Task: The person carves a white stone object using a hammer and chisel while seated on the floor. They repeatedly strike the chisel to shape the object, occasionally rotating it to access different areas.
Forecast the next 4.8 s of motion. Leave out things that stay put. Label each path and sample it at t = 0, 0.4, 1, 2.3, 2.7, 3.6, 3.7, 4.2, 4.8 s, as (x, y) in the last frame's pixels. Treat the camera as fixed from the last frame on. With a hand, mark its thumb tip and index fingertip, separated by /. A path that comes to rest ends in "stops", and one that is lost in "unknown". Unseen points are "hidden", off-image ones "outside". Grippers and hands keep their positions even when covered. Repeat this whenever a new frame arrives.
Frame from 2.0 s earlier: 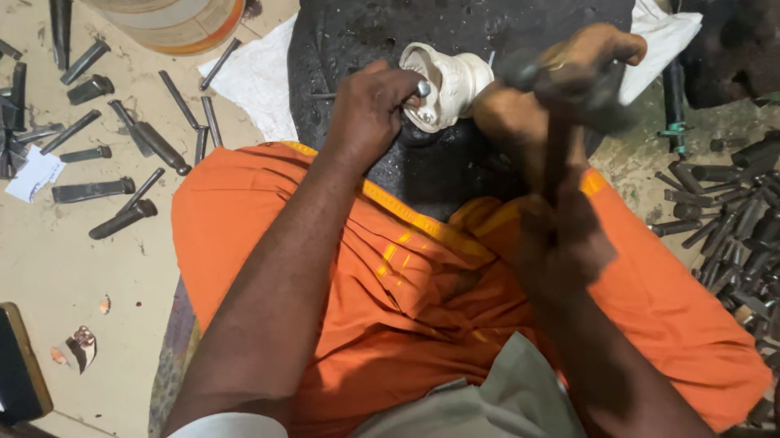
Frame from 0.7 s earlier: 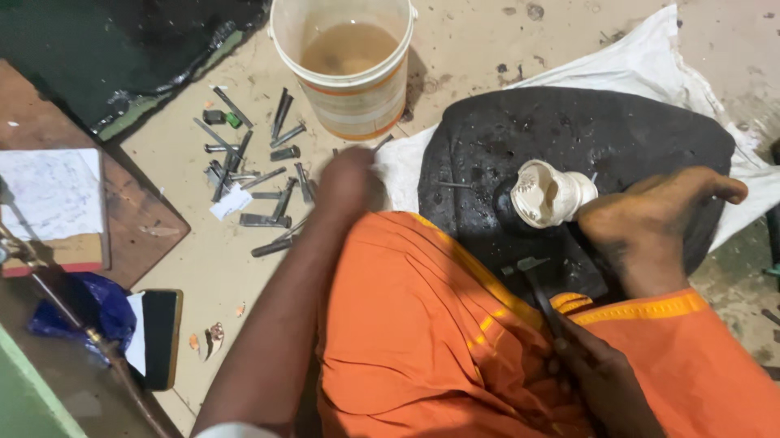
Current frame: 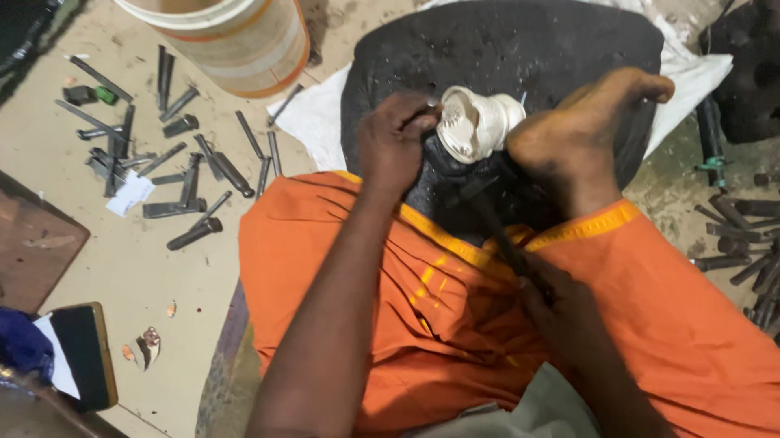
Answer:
dark-handled hammer: (500, 234) (529, 172) (551, 166) (537, 155) (588, 147) (532, 159) (590, 157) (577, 162) (610, 153)
thin steel chisel: (429, 107) (454, 124) (458, 132) (458, 128) (460, 132) (463, 133) (462, 132) (465, 133) (468, 135)
left hand: (424, 118)/(427, 100) (443, 125)/(453, 112) (436, 134)/(454, 118) (447, 130)/(461, 116) (446, 126)/(466, 122) (460, 131)/(469, 127) (459, 131)/(469, 127) (462, 132)/(470, 127) (467, 132)/(473, 129)
right hand: (521, 280)/(522, 254) (549, 246)/(560, 204) (544, 243)/(554, 210) (558, 234)/(569, 200) (589, 240)/(609, 200) (556, 243)/(562, 200) (566, 238)/(581, 193) (571, 245)/(570, 224) (583, 248)/(572, 232)

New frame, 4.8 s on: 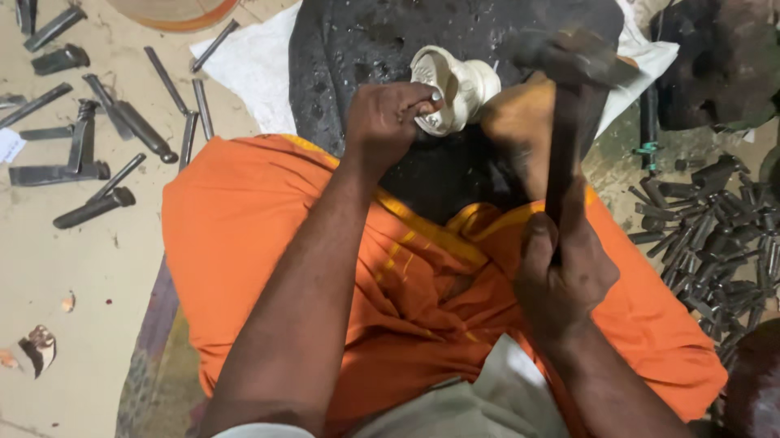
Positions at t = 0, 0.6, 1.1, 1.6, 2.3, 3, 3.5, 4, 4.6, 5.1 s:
dark-handled hammer: (565, 128) (544, 139) (570, 120) (527, 135) (519, 139) (466, 125) (476, 114) (465, 120) (481, 114) (469, 116)
thin steel chisel: (433, 99) (435, 100) (439, 102) (438, 103) (414, 76) (420, 86) (421, 85) (419, 91) (427, 88) (431, 89)
left hand: (427, 95)/(432, 92) (431, 97)/(428, 95) (432, 101)/(432, 100) (434, 104)/(434, 102) (413, 85)/(419, 69) (404, 83)/(417, 71) (404, 89)/(421, 76) (417, 89)/(425, 76) (423, 89)/(431, 78) (427, 91)/(431, 80)
right hand: (532, 221)/(524, 205) (538, 211)/(557, 171) (534, 217)/(534, 198) (526, 208)/(529, 180) (510, 214)/(535, 171) (491, 209)/(493, 164) (500, 201)/(502, 176) (499, 221)/(496, 168) (510, 213)/(514, 169) (505, 220)/(500, 180)

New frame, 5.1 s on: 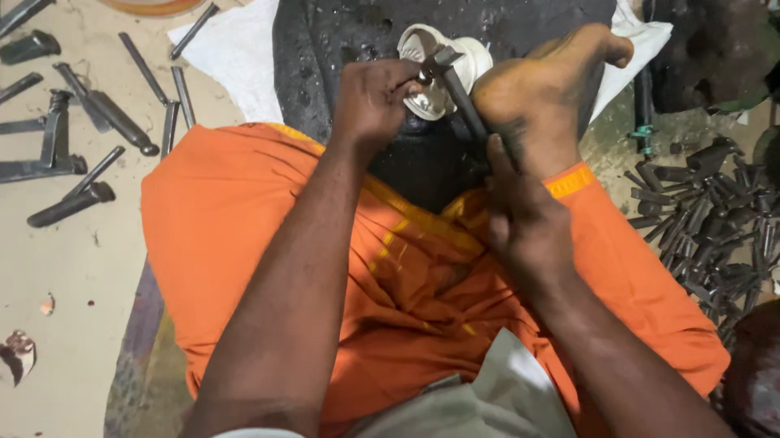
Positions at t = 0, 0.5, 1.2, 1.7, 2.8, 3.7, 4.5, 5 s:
dark-handled hammer: (462, 102) (469, 109) (525, 117) (520, 116) (474, 138) (491, 131) (517, 129) (493, 124)
thin steel chisel: (422, 77) (422, 81) (424, 83) (428, 88) (423, 95) (422, 83) stops
left hand: (418, 78)/(422, 67) (424, 82)/(424, 74) (424, 81)/(425, 77) (423, 83)/(427, 85) (421, 79)/(430, 76) (395, 79)/(424, 71) (414, 80)/(419, 77) (415, 81)/(421, 80)
right hand: (502, 209)/(496, 167) (498, 209)/(496, 159) (516, 204)/(524, 153) (511, 206)/(509, 191) (500, 214)/(504, 170) (493, 205)/(499, 164) (503, 208)/(504, 175) (502, 198)/(513, 152)

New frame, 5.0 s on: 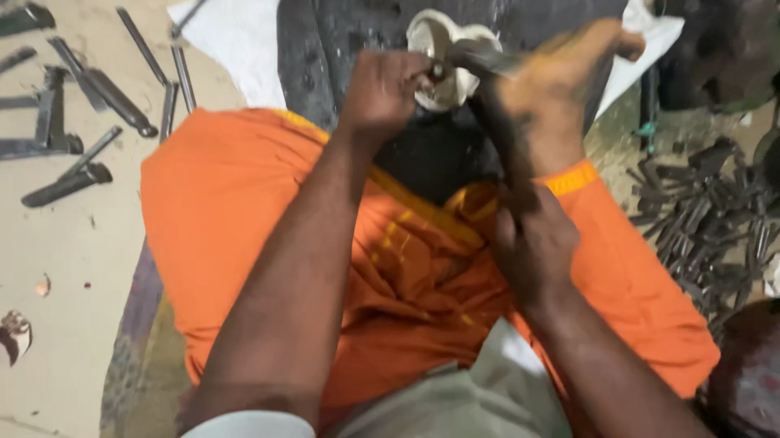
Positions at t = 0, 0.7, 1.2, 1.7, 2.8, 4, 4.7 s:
white carved hollow object: (448, 58) (448, 58) (446, 68) (447, 126) (473, 315) (435, 279) (426, 283)
dark-handled hammer: (500, 116) (490, 164) (470, 236) (499, 260) (509, 330) (439, 221) (439, 221)
thin steel chisel: (435, 72) (358, 15) (306, 44) stops
left hand: (422, 68)/(428, 68) (369, 38)/(371, 28) (416, 127)/(457, 51) (427, 192)/(410, 80) (459, 422)/(446, 248) (420, 379)/(441, 269) (413, 348)/(446, 256)
right hand: (505, 191)/(520, 145) (496, 232)/(498, 195) (443, 265)/(426, 251) (445, 217)/(431, 196) (421, 232)/(406, 224) (428, 236)/(421, 208) (435, 271)/(432, 226)

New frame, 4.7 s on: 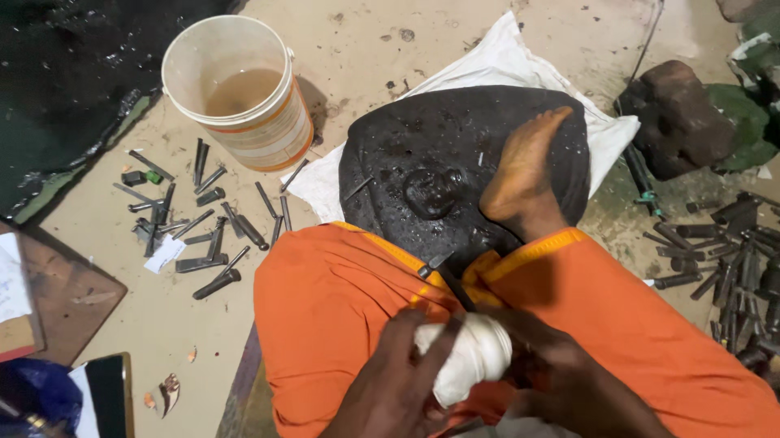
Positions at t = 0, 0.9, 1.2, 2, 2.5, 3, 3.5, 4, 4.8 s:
white carved hollow object: (466, 355) (443, 194) (444, 196) (441, 190) (436, 187) (430, 182) stops
short steel rod chisel: (286, 213) (286, 213) (286, 213) (286, 213) (286, 213) (286, 213) (286, 213) (275, 200) (291, 177)
left hand: (451, 405)/(461, 316) (436, 201)/(430, 188) (439, 198)/(440, 188) (440, 190)/(439, 182) (434, 183)/(433, 172) (342, 206)/(346, 199) (284, 243)/(277, 239) (304, 215)/(296, 214) (338, 191)/(335, 188)
right hand: (482, 352)/(476, 312) (478, 228)/(459, 183) (477, 232)/(461, 163) (495, 189)/(476, 168) (489, 194)/(479, 155) (487, 221)/(513, 167) (481, 181)/(499, 144) (492, 173)/(504, 143) (491, 314)/(486, 298)

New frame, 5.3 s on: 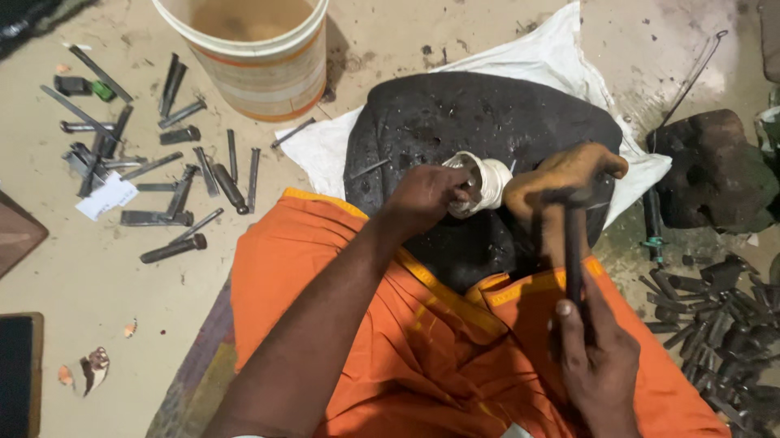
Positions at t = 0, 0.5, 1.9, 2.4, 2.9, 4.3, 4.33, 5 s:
dark-handled hammer: (574, 243) (467, 215) (517, 220) (469, 235) (536, 225) (525, 229) (523, 227) (535, 229)
left hand: (468, 186)/(467, 187) (470, 187)/(465, 198) (469, 179)/(481, 186) (470, 182)/(471, 195) (468, 188)/(476, 185) (463, 181)/(480, 171) (464, 180)/(479, 173) (475, 187)/(471, 187)
right hand: (563, 308)/(577, 270) (537, 282)/(544, 239) (582, 288)/(598, 248) (555, 282)/(559, 250) (569, 285)/(578, 246) (576, 293)/(595, 256) (573, 295)/(592, 259) (568, 286)/(573, 254)

